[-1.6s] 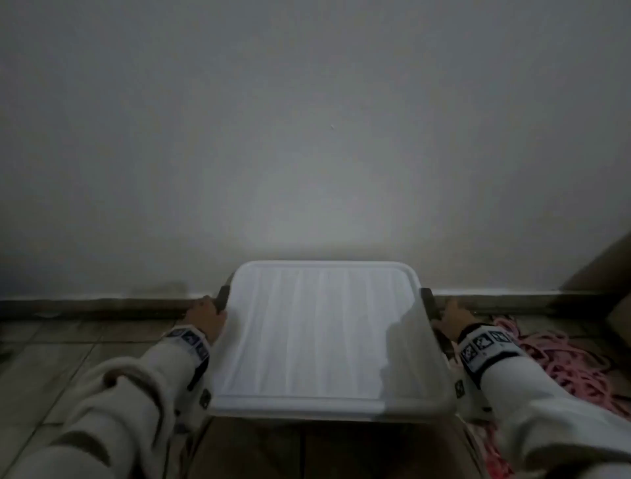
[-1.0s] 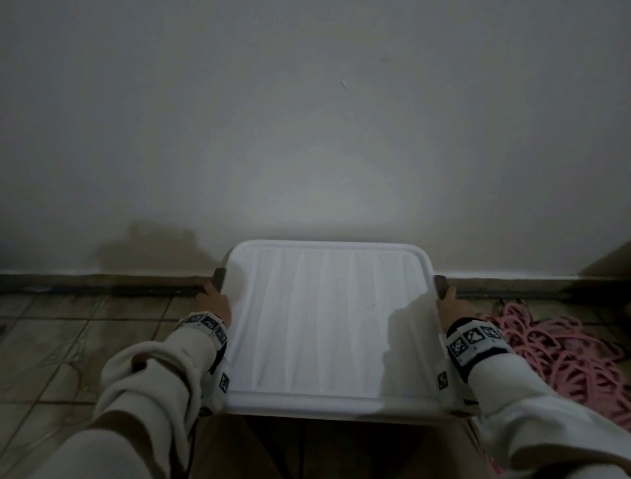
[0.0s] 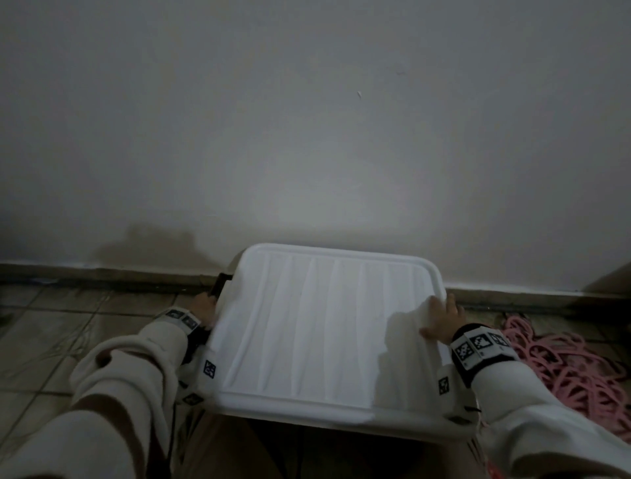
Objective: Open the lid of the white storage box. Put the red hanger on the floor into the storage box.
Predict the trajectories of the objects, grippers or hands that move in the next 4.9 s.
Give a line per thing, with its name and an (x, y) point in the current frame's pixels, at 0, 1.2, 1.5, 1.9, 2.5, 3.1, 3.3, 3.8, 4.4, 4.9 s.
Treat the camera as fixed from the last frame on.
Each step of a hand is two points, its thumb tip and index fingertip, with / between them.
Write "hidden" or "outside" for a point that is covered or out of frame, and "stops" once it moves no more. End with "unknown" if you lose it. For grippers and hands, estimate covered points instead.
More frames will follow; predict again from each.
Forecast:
white storage box lid: (333, 336) (334, 333) (333, 311) (338, 259) (340, 231) (335, 259) (334, 259) (374, 227) stops
left hand: (215, 298)/(207, 307) (214, 331)/(209, 328) (210, 323)/(204, 306) (207, 252)/(217, 256) (237, 167)/(245, 188) (261, 210)/(254, 229) (256, 212)/(249, 228) (286, 262)/(277, 254) (600, 430)/(623, 443) outside
right hand: (418, 329)/(433, 298) (464, 346)/(464, 337) (470, 346)/(461, 326) (481, 271)/(475, 275) (448, 187)/(461, 201) (410, 223)/(425, 233) (412, 224)/(431, 226) (437, 289)/(452, 275) outside outside

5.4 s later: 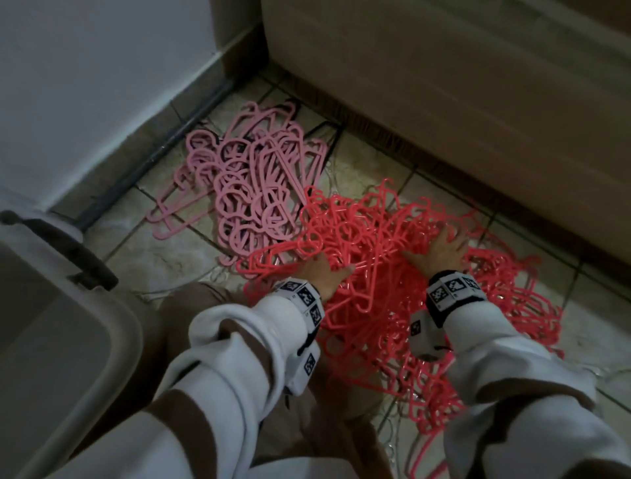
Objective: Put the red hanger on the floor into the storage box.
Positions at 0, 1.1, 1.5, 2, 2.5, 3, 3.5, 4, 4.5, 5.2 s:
bunch of red hangers: (375, 252) (375, 251) (366, 250) (378, 230) (394, 237) hidden hidden hidden hidden hidden
left hand: (354, 266)/(322, 253) (371, 272)/(337, 250) (376, 297)/(314, 255) (373, 282)/(356, 243) (373, 272)/(360, 218) (343, 204)/(360, 156) (109, 143)/(162, 60) outside outside outside
right hand: (401, 251)/(445, 226) (395, 255)/(408, 255) (372, 253)/(389, 253) (392, 233)/(392, 226) (410, 225)/(414, 234) (421, 87)/(405, 105) unknown

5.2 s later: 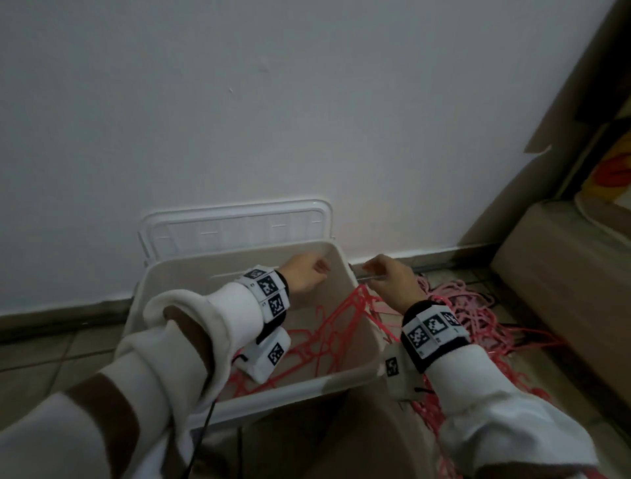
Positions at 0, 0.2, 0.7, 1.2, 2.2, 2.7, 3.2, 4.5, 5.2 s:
bunch of red hangers: (311, 346) (311, 346) (369, 331) (294, 330) (309, 358) (309, 358) (309, 358) (249, 354) (261, 360)
left hand: (322, 276)/(326, 268) (368, 298)/(365, 273) (371, 295)/(373, 289) (291, 273)/(297, 267) (350, 315)/(353, 277) (337, 285)/(355, 246) (347, 299)/(376, 265) (232, 329)/(233, 325) (252, 358)/(249, 365)
right hand: (367, 279)/(366, 266) (379, 336)/(385, 293) (378, 320)/(384, 279) (375, 265)/(373, 251) (364, 326)/(373, 316) (377, 333)/(382, 356) (404, 325)/(414, 339) (264, 317)/(263, 314) (267, 331)/(264, 330)

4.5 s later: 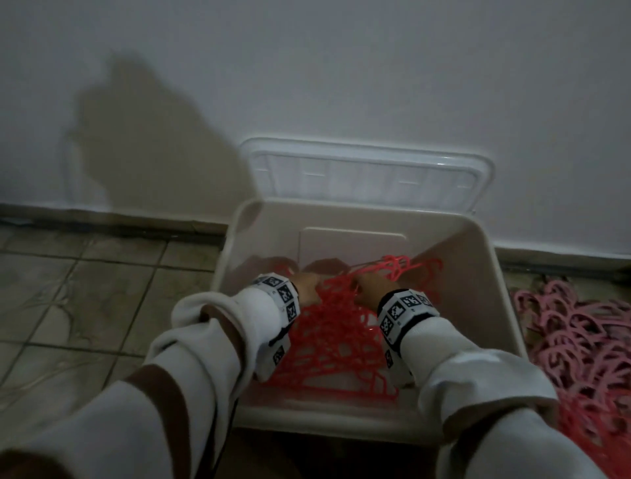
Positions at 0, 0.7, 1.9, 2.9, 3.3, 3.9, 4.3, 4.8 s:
bunch of red hangers: (335, 331) (341, 330) (336, 354) stops
red plastic hanger: hidden (381, 278) (388, 259) (462, 248) (469, 259) (422, 245) (433, 250) (431, 253)
red plastic hanger: hidden hidden (329, 339) (337, 297) (321, 313) hidden hidden hidden
left hand: (321, 298)/(322, 290) (334, 328)/(328, 331) (326, 303)/(329, 299) (320, 246)/(323, 250) (305, 266)/(315, 273) (369, 309)/(391, 304) (363, 304)/(378, 308) (359, 325)/(367, 314)
right hand: (359, 293)/(356, 285) (355, 302)/(350, 298) (387, 256)/(379, 255) (457, 234)/(445, 235) (456, 247)/(450, 244) (407, 234)/(405, 236) (420, 240)/(418, 243) (418, 246)/(415, 245)

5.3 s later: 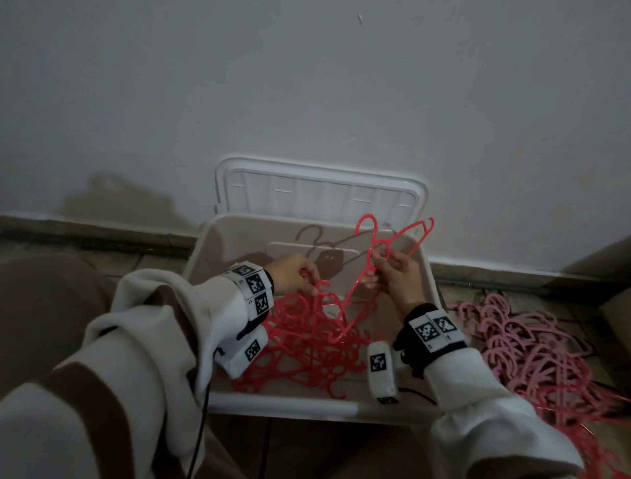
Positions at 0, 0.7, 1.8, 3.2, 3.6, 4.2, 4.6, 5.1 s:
red plastic hanger: (383, 259) (322, 266) (303, 264) (302, 266) (302, 268) (307, 245) (314, 224) (339, 227)
red plastic hanger: (327, 310) (312, 276) (293, 270) (298, 270) (296, 274) (300, 253) (310, 242) (336, 250)
left hand: (318, 291)/(322, 285) (301, 215)/(315, 229) (288, 222)/(299, 229) (294, 215)/(287, 231) (294, 225)/(289, 238) (286, 201)/(285, 218) (272, 199)/(277, 214) (297, 206)/(303, 225)
right hand: (372, 254)/(373, 258) (317, 271)/(319, 276) (350, 283)/(369, 284) (377, 263)/(373, 257) (382, 268)/(371, 272) (381, 287)/(394, 259) (317, 262)/(317, 256) (362, 235)/(350, 248)

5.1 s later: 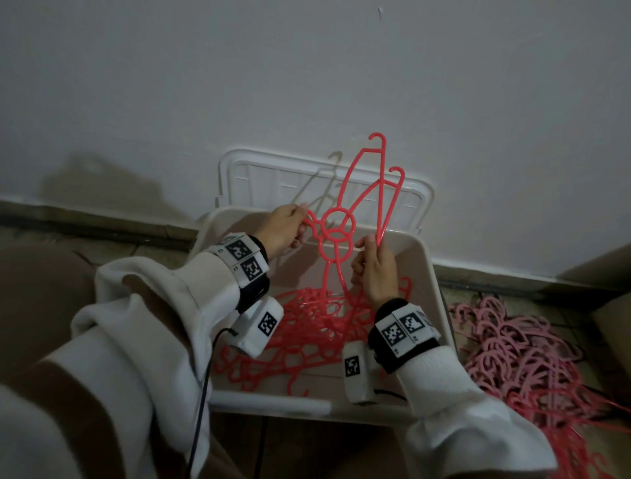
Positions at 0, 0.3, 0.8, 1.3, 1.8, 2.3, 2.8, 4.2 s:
red plastic hanger: (347, 225) (353, 224) (395, 223) (352, 223) (353, 231) (350, 228) (359, 236) (402, 229)
red plastic hanger: (343, 249) (340, 244) (328, 236) (327, 241) (348, 235) (343, 237) (356, 241) (394, 235)
left hand: (304, 203)/(310, 222) (298, 202)/(313, 207) (293, 200)/(306, 194) (291, 221)/(302, 209) (312, 186)/(328, 203) (312, 198)/(331, 200) (315, 207)/(321, 207) (328, 274)/(329, 267)
right hand: (370, 235)/(357, 247) (370, 238)/(357, 237) (410, 239)/(394, 241) (369, 234)/(358, 248) (362, 248)/(358, 266) (347, 250)/(375, 242) (394, 228)/(378, 236) (431, 235)/(418, 243)

